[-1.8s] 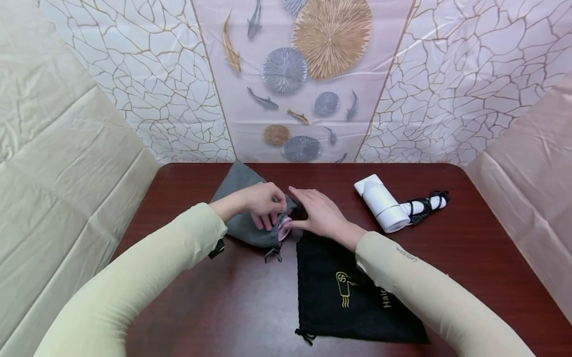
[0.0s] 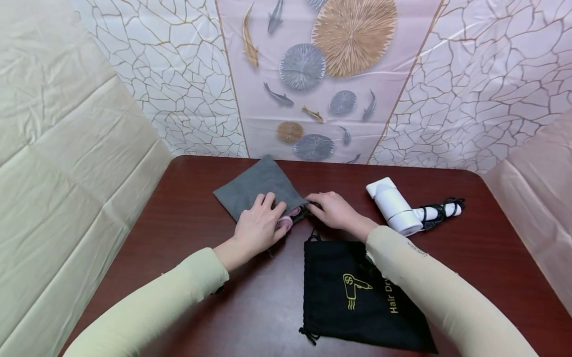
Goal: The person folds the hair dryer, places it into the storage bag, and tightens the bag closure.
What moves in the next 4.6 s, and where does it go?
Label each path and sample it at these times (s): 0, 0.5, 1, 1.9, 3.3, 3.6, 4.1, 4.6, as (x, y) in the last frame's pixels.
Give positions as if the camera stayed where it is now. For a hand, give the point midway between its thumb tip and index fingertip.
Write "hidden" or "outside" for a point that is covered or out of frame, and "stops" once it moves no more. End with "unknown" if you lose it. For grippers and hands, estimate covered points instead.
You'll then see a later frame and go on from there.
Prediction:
gray drawstring bag: (259, 196) (265, 190) (267, 191) (268, 194) (273, 196) (272, 191) stops
pink hair dryer: (284, 223) (279, 220) (273, 223) (267, 224) (259, 224) (258, 210) (262, 202) hidden
left hand: (289, 215) (285, 212) (278, 217) (250, 234) (236, 220) (228, 202) (213, 192) (197, 193)
right hand: (310, 204) (313, 209) (314, 213) (314, 214) (320, 225) (321, 211) (340, 203) (361, 214)

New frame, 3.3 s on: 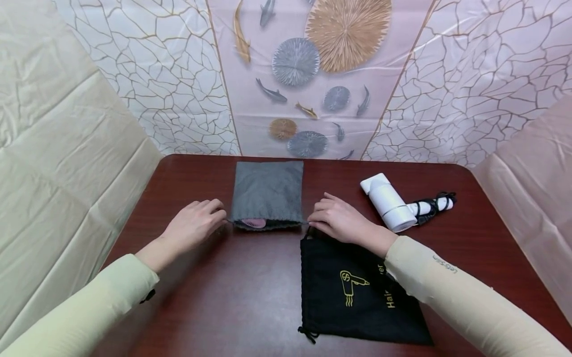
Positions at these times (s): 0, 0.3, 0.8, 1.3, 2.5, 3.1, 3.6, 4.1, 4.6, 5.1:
pink hair dryer: (255, 223) (253, 209) (257, 201) hidden hidden hidden hidden hidden hidden hidden
left hand: (231, 220) (222, 202) (206, 192) (189, 193) (223, 190) (237, 194) (250, 196) (265, 203) (275, 212) (282, 221)
right hand: (316, 222) (317, 209) (336, 200) (357, 211) (323, 195) (325, 196) (362, 194) (395, 198) (420, 206) (416, 203)

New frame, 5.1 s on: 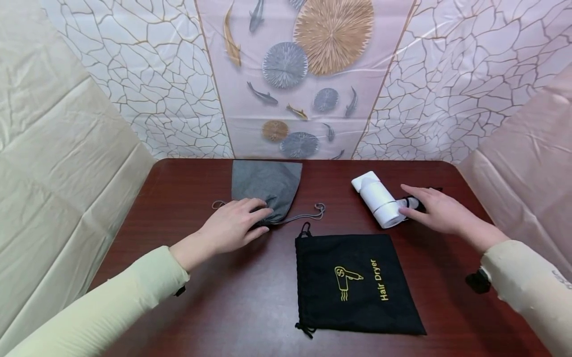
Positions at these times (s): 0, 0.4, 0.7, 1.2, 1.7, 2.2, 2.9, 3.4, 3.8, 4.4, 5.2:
white hair dryer with black cord: (388, 204) (387, 204) (386, 204) (383, 201) (382, 200) (383, 199) (381, 204) (374, 214) (353, 231) (328, 251) (307, 269)
left hand: (277, 219) (284, 225) (285, 228) (286, 230) (284, 230) (284, 230) (280, 224) (276, 218) (280, 209) (290, 209) (291, 223)
right hand: (405, 198) (383, 194) (375, 193) (377, 197) (380, 201) (374, 199) (378, 208) (370, 223) (353, 238) (328, 257) (310, 280)

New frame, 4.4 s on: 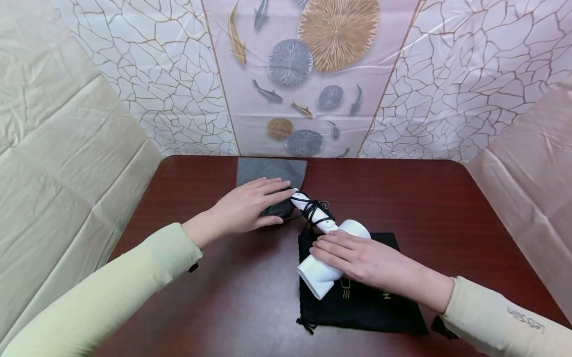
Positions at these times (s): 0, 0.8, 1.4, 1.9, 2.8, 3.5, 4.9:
white hair dryer with black cord: (329, 247) (308, 264) (294, 275) (286, 273) (276, 262) (279, 259) (264, 257)
left hand: (293, 206) (294, 220) (275, 237) (265, 240) (263, 233) (263, 219) (255, 221)
right hand: (330, 254) (311, 277) (298, 282) (290, 280) (282, 268) (288, 268) (272, 261)

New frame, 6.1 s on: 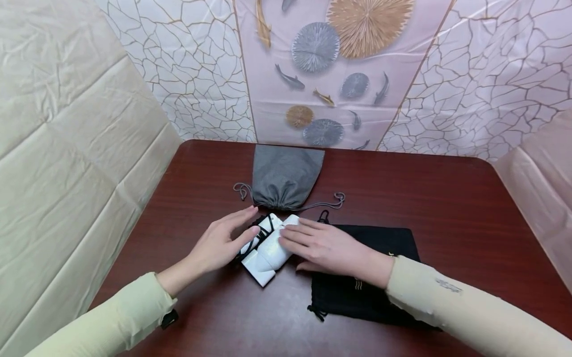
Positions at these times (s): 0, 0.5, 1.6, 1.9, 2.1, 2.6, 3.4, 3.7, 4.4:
white hair dryer with black cord: (268, 248) (275, 248) (276, 243) (276, 243) (275, 244) (274, 243) (271, 241) (271, 242) (303, 248)
black drawstring bag with yellow print: (370, 274) (370, 274) (383, 266) (383, 266) (382, 265) (382, 263) (389, 253) (389, 253) (392, 249)
left hand: (264, 218) (285, 234) (297, 244) (298, 243) (297, 244) (296, 241) (289, 240) (289, 242) (320, 254)
right hand: (293, 252) (331, 252) (352, 251) (347, 257) (342, 261) (339, 259) (358, 246) (364, 238) (375, 221)

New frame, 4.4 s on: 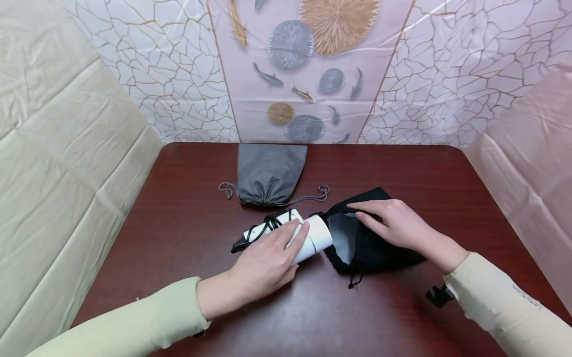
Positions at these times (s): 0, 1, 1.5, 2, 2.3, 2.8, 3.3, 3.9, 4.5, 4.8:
white hair dryer with black cord: (290, 240) (316, 256) (312, 250) (312, 249) (320, 254) (322, 259) (323, 252) (323, 244) (321, 240) (321, 238)
black drawstring bag with yellow print: (374, 233) (368, 226) (368, 225) (373, 225) (374, 225) (373, 224) (371, 224) (375, 222) stops
left hand: (306, 243) (336, 258) (333, 252) (333, 252) (341, 256) (344, 265) (345, 257) (343, 248) (342, 242) (342, 239)
right hand: (358, 209) (346, 205) (347, 217) (350, 218) (347, 217) (349, 218) (349, 220) (355, 223) (366, 226) (366, 225)

